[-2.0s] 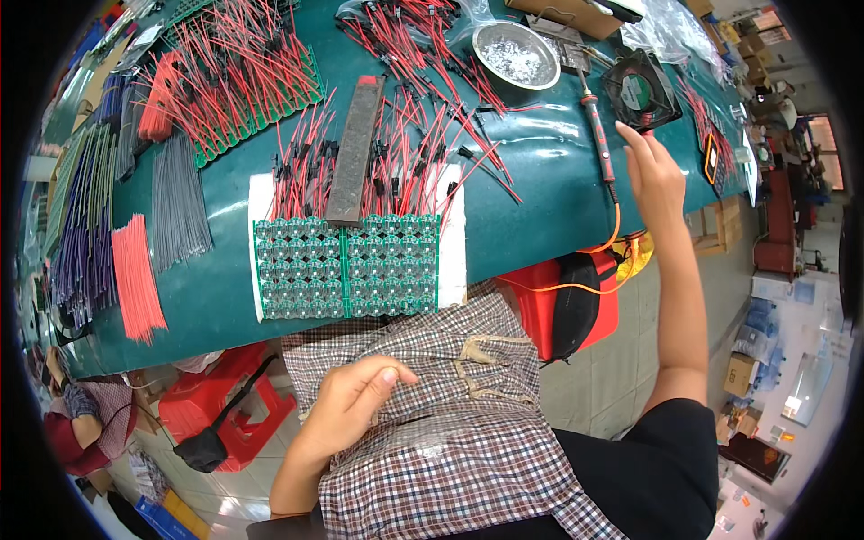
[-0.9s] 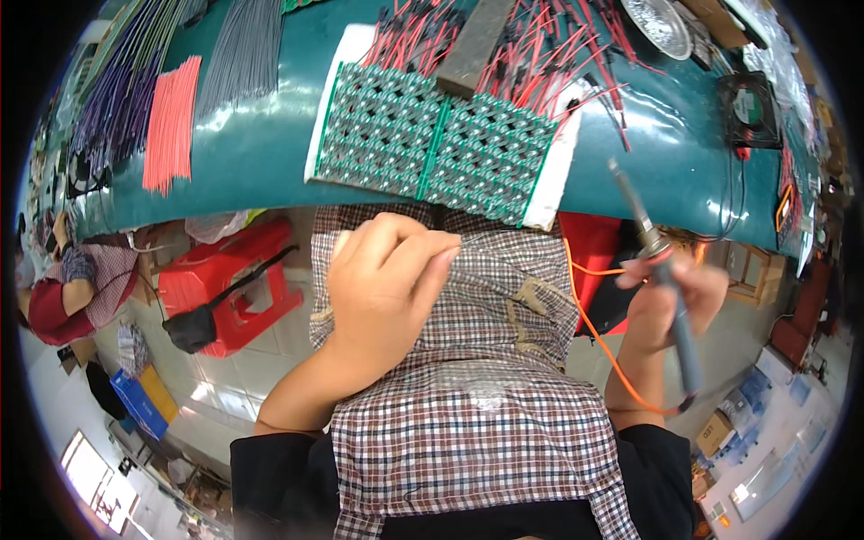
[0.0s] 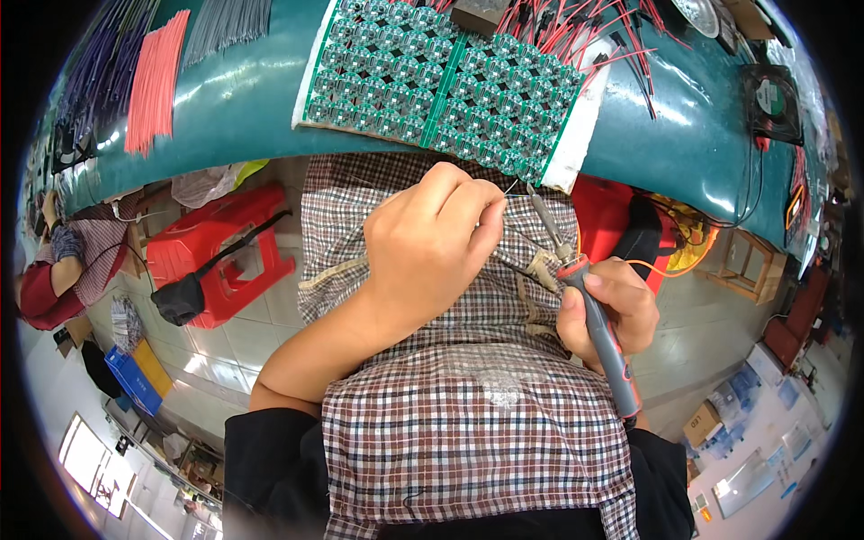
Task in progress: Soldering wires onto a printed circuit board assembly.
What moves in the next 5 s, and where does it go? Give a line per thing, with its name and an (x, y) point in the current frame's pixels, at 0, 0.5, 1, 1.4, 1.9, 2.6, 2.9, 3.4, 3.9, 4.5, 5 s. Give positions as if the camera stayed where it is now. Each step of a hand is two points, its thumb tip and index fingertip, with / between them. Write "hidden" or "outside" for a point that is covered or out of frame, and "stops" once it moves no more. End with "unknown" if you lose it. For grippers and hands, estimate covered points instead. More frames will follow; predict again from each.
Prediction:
gray and red soldering iron: (589, 300) (578, 300) (575, 299) (573, 296) (570, 294) (566, 297) (574, 304) (572, 290) (602, 290) (588, 280) (583, 280)
thin solder wire: (510, 188) (514, 184) (514, 182) (516, 182) (519, 180) (518, 183) (511, 185) (512, 180) (526, 168) stops
left hand: (491, 206)/(489, 204) (493, 198)/(492, 193) (495, 197)/(494, 192) (498, 199)/(494, 196) (504, 198)/(497, 194) (502, 200)/(495, 196) (486, 199)/(488, 195) (482, 199)/(483, 194) (507, 185)/(499, 183) (509, 175)/(505, 170) (516, 181)/(503, 177)
right hand: (564, 287)/(593, 280) (555, 281)/(582, 280) (547, 278)/(579, 277) (551, 274)/(578, 272) (545, 276)/(571, 272) (537, 273)/(566, 268) (545, 279)/(576, 276) (539, 266)/(566, 260) (571, 260)/(611, 255) (553, 250)/(590, 248) (551, 252)/(584, 249)

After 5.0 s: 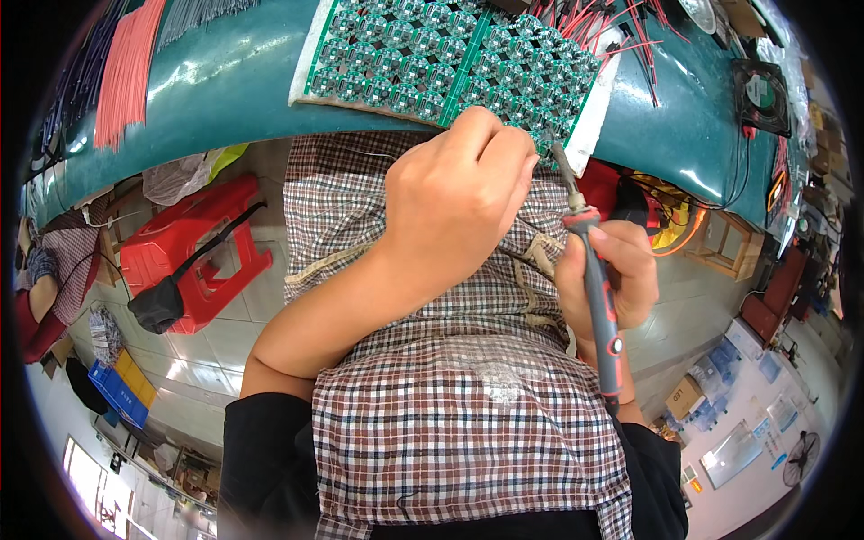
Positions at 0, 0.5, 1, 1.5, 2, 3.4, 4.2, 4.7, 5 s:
gray and red soldering iron: (594, 265) (620, 253) (614, 245) (616, 242) (635, 228) (646, 207) (642, 200) (636, 207) (631, 197)
thin solder wire: (543, 148) (554, 131) (553, 129) (557, 121) (567, 101) (578, 78) (576, 75) (556, 69) (557, 64)
left hand: (526, 165)/(514, 161) (534, 140)/(517, 143) (523, 133)/(525, 130) (530, 131)/(530, 128) (535, 110)/(538, 109) (547, 88)/(550, 85) (550, 89)/(552, 84) (533, 78)/(521, 78) (534, 76)/(523, 76)
right hand: (560, 237)/(597, 234) (586, 224)/(624, 221) (577, 211)/(617, 211) (576, 210)/(617, 206) (602, 191)/(635, 190) (614, 170)/(645, 168) (603, 166)/(638, 161) (600, 175)/(638, 170) (592, 160)/(630, 158)

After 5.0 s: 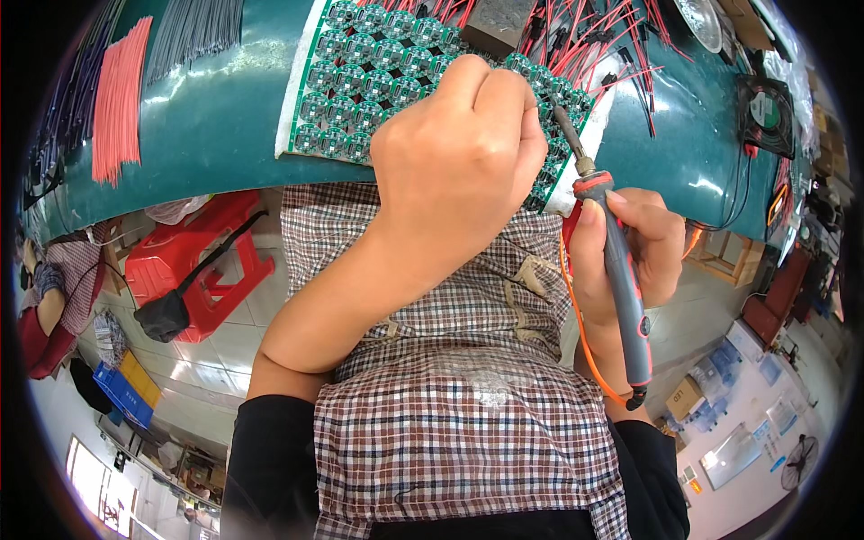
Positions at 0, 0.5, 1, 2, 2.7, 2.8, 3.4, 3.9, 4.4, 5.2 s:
gray and red soldering iron: (612, 240) (595, 241) (600, 237) (591, 263) (595, 290) (592, 290) (576, 283) (564, 281) (571, 313) (559, 302)
thin solder wire: (543, 104) (543, 102) (544, 101) (534, 130) (516, 144) (517, 145) (522, 151) (524, 148) (509, 184) (510, 176)
right hand: (575, 201)/(612, 202) (561, 199)/(595, 198) (562, 197)/(595, 197) (558, 228)/(592, 228) (567, 257)/(604, 258) (563, 259)/(600, 259) (541, 251)/(578, 251) (531, 244)/(563, 245) (545, 281)/(575, 285) (527, 269)/(559, 271)

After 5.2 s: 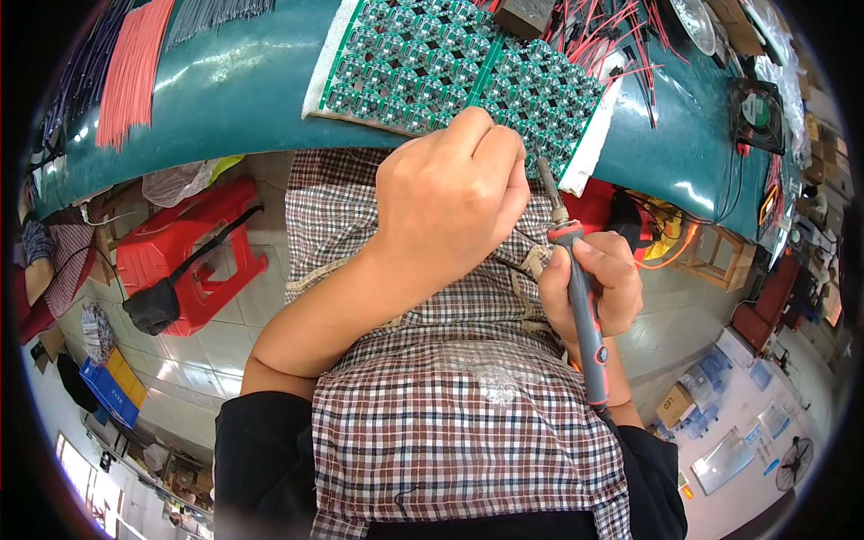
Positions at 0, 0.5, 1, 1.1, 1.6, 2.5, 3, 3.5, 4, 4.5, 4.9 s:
gray and red soldering iron: (578, 277) (570, 272) (581, 297) (581, 297) (584, 300) (564, 286) (560, 287) (589, 275) (586, 267) (576, 268) (609, 259)
thin solder wire: (531, 154) (531, 151) (524, 169) (525, 170) (522, 169) (506, 164) (516, 159) (529, 140) (530, 137) (528, 140) (538, 122)
left hand: (511, 169)/(502, 169) (508, 167)/(510, 163) (494, 180)/(498, 179) (495, 179)/(500, 180) (491, 181)/(495, 181) (487, 179)/(481, 177) (494, 172)/(492, 168) (501, 151)/(501, 148) (506, 148)/(507, 146) (506, 150)/(505, 146) (513, 131)/(508, 129)
right hand: (544, 246)/(579, 245) (541, 240)/(574, 237) (555, 267)/(584, 269) (553, 265)/(583, 267) (555, 270)/(586, 269) (534, 255)/(566, 254) (530, 254)/(562, 253) (561, 243)/(594, 243) (554, 233)/(589, 232) (544, 234)/(579, 230) (579, 222)/(612, 223)

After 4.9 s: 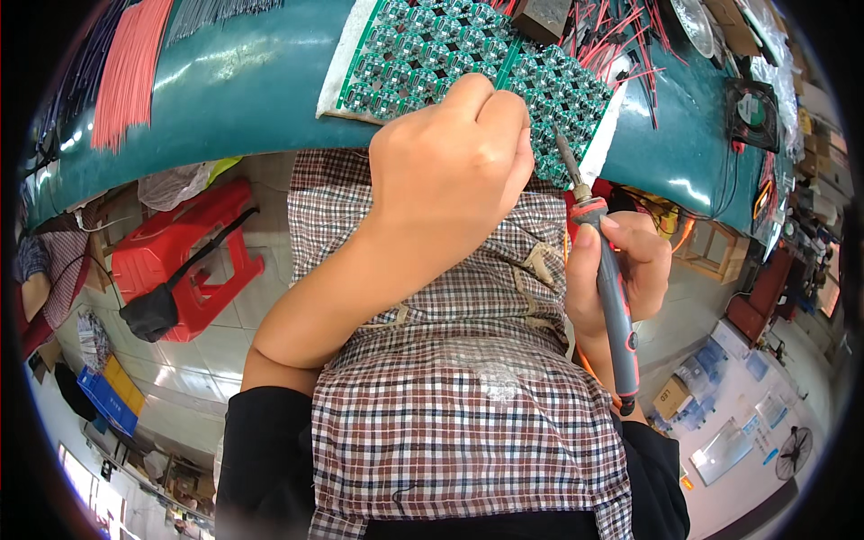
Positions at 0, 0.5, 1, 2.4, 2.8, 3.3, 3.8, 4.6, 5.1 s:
gray and red soldering iron: (605, 259) (598, 252) (596, 252) hidden (596, 231) (637, 227) (625, 213) (642, 221) (618, 206)
thin solder wire: (535, 127) (536, 125) (533, 124) (549, 105) (545, 103) (554, 86) (555, 81) (539, 72) (541, 71)
left hand: (510, 135)/(505, 134) (507, 131)/(509, 130) (511, 134)/(506, 132) (526, 114)/(521, 114) (517, 114)/(519, 112) (532, 98)/(520, 99) (524, 91)/(527, 82) (519, 85)/(506, 84) (510, 81)/(512, 74)

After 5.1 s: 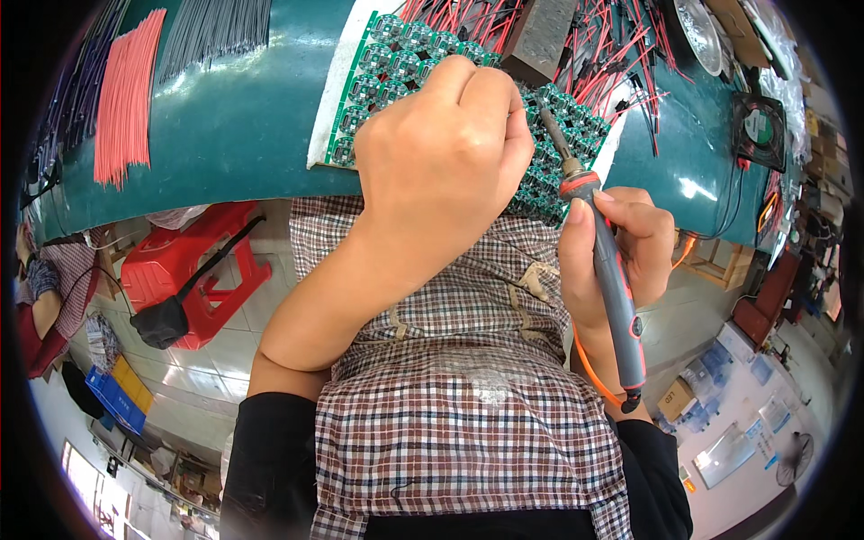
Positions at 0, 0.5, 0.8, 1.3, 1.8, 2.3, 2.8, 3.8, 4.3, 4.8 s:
gray and red soldering iron: (602, 240) (594, 238) (610, 268) (597, 267) (585, 266) (592, 292) (583, 288) (577, 312) (567, 302) (576, 319)
thin solder wire: (529, 104) (536, 105) (521, 126) (528, 132) (533, 132) (516, 158) (521, 159) (509, 181) (512, 176) (502, 187)
left hand: (499, 114)/(500, 109) (509, 116)/(509, 111) (499, 137)/(492, 135) (500, 142)/(502, 139) (510, 142)/(502, 140) (488, 174)/(482, 176) (497, 172)/(487, 175) (482, 197)/(476, 200) (488, 184)/(487, 183) (481, 202)/(474, 205)
right hand: (560, 202)/(600, 203) (553, 202)/(592, 202) (577, 239)/(621, 239) (564, 229)/(599, 233) (547, 228)/(585, 227) (559, 265)/(595, 267) (549, 254)/(585, 255) (549, 279)/(580, 284) (534, 267)/(565, 270) (548, 287)/(581, 292)

